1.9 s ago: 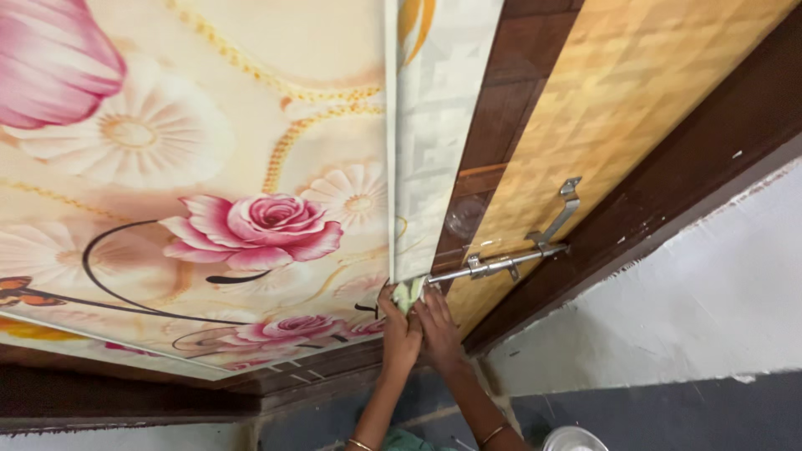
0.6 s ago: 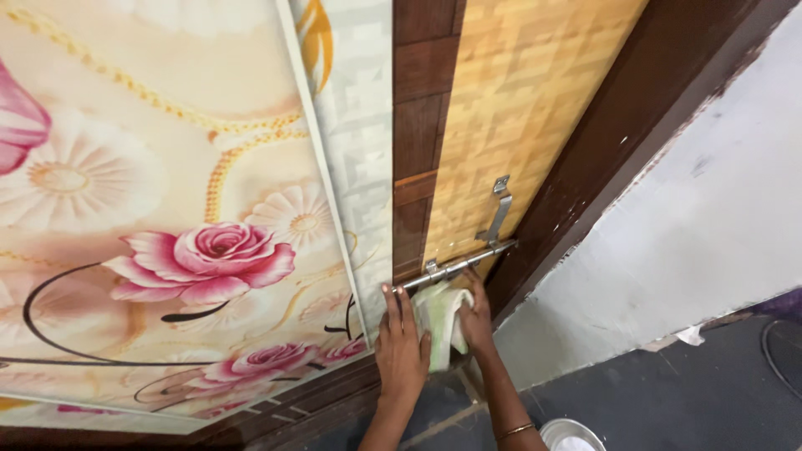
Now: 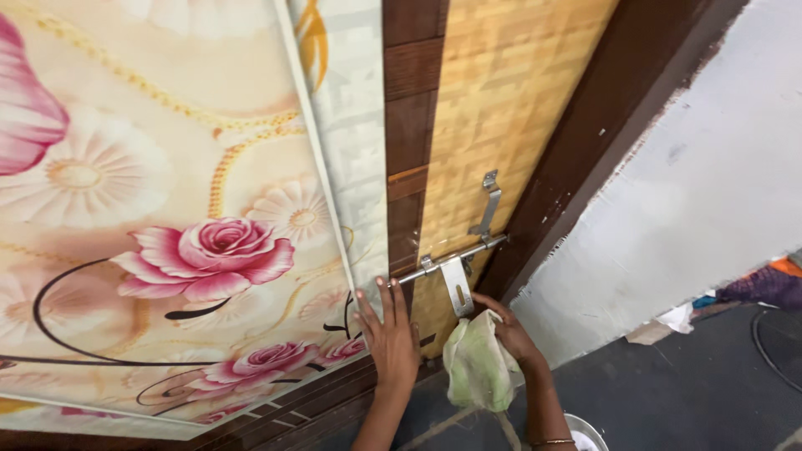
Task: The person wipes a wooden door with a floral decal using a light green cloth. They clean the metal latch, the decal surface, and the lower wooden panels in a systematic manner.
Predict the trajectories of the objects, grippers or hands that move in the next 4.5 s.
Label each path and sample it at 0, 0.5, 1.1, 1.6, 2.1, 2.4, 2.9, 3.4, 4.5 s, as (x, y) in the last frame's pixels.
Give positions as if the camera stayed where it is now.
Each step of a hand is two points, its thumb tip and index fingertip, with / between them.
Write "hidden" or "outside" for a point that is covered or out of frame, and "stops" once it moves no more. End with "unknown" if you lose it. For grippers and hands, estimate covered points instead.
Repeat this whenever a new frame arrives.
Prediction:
light green cloth: (480, 363) (462, 334) (467, 250) (431, 272) (478, 262) (461, 265) (458, 268) (465, 263) (480, 259)
metal door latch bolt with hasp: (451, 263) (449, 263) (448, 246) (449, 255) stops
right hand: (481, 322)/(473, 298) (479, 297)/(470, 255) (486, 261)/(500, 238) (431, 290)/(428, 266) (474, 282)/(485, 249) (453, 282)/(477, 248) (457, 274)/(477, 247) (462, 270)/(479, 244) (480, 267)/(490, 243)

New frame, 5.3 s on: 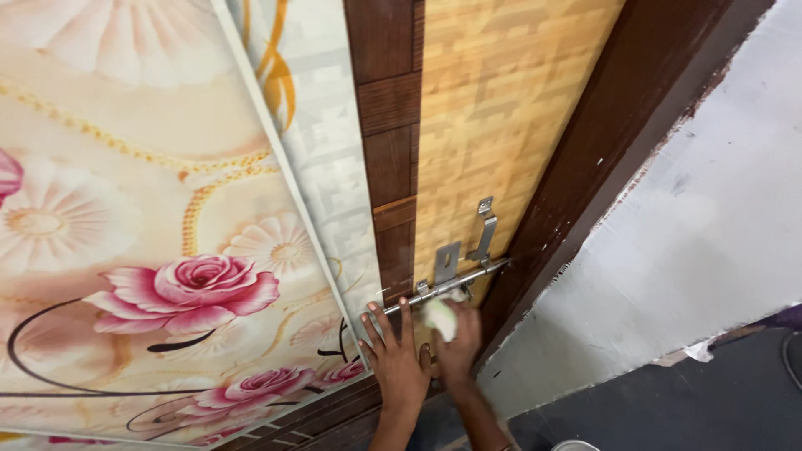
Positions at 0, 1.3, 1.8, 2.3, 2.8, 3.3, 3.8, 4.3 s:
light green cloth: (441, 316) (425, 320) (461, 312) (468, 305) (423, 326) (433, 332) (400, 339) (388, 333)
left hand: (424, 341)/(401, 298) (418, 348)/(403, 302) (419, 354)/(404, 303) (419, 350)/(408, 299) (418, 347)/(408, 303) (417, 360)/(411, 310) (388, 360)/(383, 316) (345, 384)/(313, 344)
right hand: (438, 326)/(447, 300) (425, 337)/(432, 301) (463, 323)/(481, 286) (462, 317)/(485, 287) (420, 347)/(426, 312) (431, 340)/(450, 308) (397, 349)/(400, 321) (392, 333)/(410, 310)

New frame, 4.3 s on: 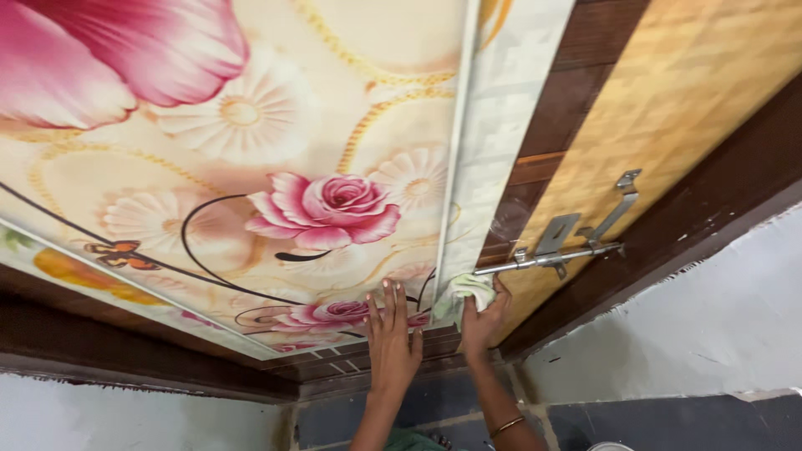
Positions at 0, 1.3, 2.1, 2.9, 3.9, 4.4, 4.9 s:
light green cloth: (465, 296) (238, 294) (200, 325) (92, 379) (176, 363) (123, 324) (268, 311)
left hand: (417, 331)/(397, 286) (234, 350)/(180, 316) (180, 372)/(179, 349) (134, 412)/(25, 407) (109, 403)/(35, 389) (125, 395)/(51, 376) (163, 383)/(98, 357)
right hand: (469, 297)/(493, 279) (245, 290)/(251, 279) (209, 338)/(192, 320) (107, 391)/(85, 350) (198, 372)/(165, 351) (136, 342)/(108, 313) (275, 322)/(259, 298)

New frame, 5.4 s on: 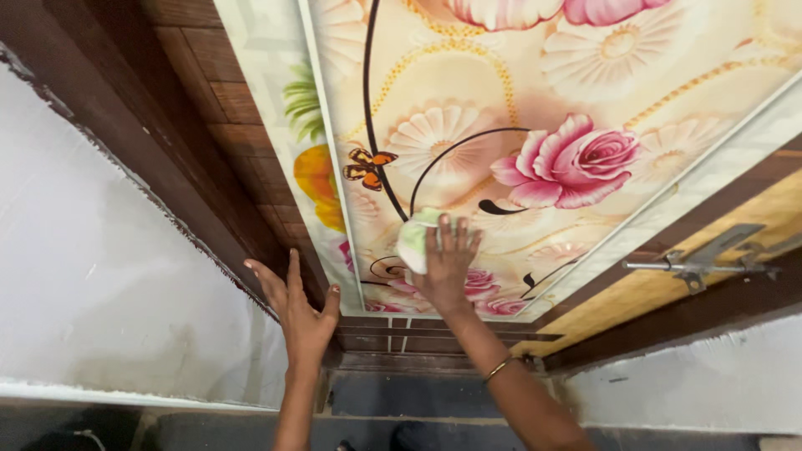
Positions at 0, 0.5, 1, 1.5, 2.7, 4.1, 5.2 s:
light green cloth: (421, 238) (382, 254) (330, 255) (235, 218) outside hidden hidden
left hand: (337, 287)/(293, 249) (331, 288)/(298, 254) (299, 275)/(264, 257) (257, 227)/(194, 196) (197, 162)/(102, 111) (178, 134)/(71, 70) (244, 138)/(175, 76)
right hand: (407, 258)/(432, 223) (386, 273)/(393, 244) (316, 270)/(336, 243) (216, 243)/(199, 213) (120, 111)/outside unknown

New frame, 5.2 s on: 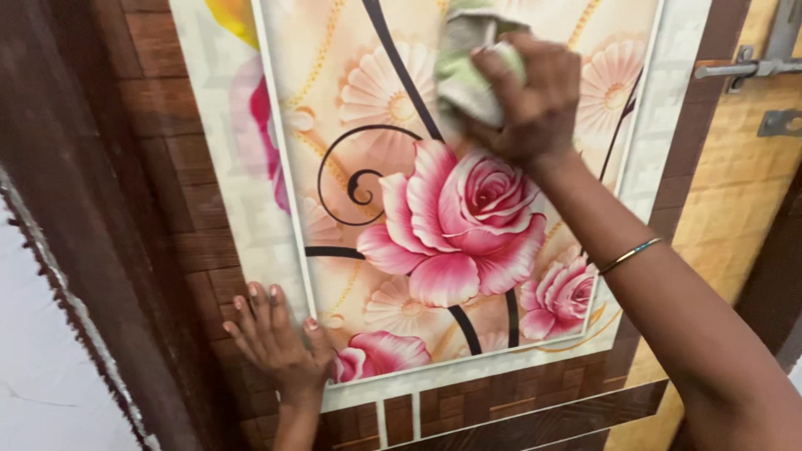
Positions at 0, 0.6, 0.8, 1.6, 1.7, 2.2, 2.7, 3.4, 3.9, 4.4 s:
light green cloth: (476, 65) (477, 115) (511, 137) (660, 50) (644, 70) (550, 164) (510, 91) (349, 215) (169, 172) (77, 172)
left hand: (305, 317)/(274, 288) (461, 160)/(442, 91) (496, 172)/(484, 101) (507, 183)/(495, 117) (507, 185)/(494, 118) (507, 195)/(498, 127) (501, 204)/(480, 137) (344, 305)/(323, 264) (289, 332)/(257, 296) (269, 333)/(245, 297)
right hand: (455, 113)/(479, 65) (466, 159)/(475, 114) (498, 184)/(507, 145) (628, 92)/(672, 48) (614, 114)/(656, 68) (536, 201)/(552, 157) (493, 125)/(525, 82) (367, 241)/(351, 213) (192, 214)/(158, 162) (118, 233)/(75, 172)

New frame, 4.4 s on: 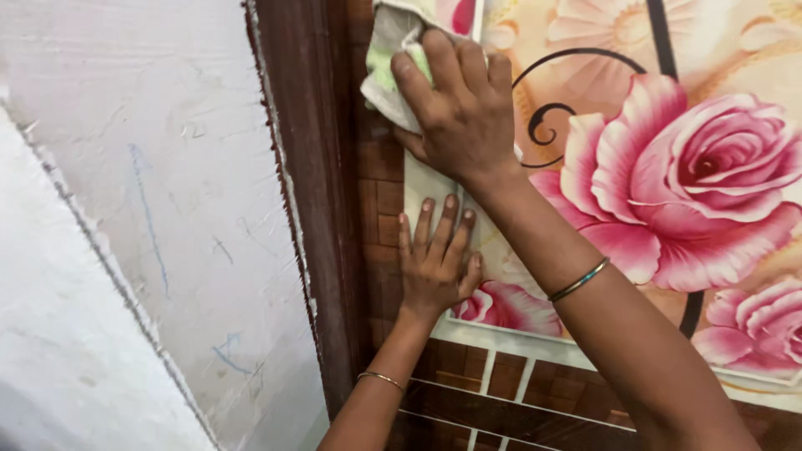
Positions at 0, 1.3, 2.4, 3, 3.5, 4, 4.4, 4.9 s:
light green cloth: (399, 63) (296, 94) (372, 183) (371, 230) (402, 323) (507, 320) (497, 329) (549, 301)
left hand: (475, 249)/(467, 210) (354, 361)/(301, 318) (359, 367)/(309, 321) (369, 370)/(315, 330) (397, 379)/(351, 332) (458, 399)/(433, 342) (468, 392)/(436, 344) (472, 391)/(439, 339)
right hand: (401, 124)/(405, 61) (274, 132)/(284, 56) (392, 209)/(358, 182) (368, 273)/(356, 232) (412, 345)/(393, 326) (491, 346)/(506, 314) (502, 366)/(499, 320) (517, 333)/(550, 290)

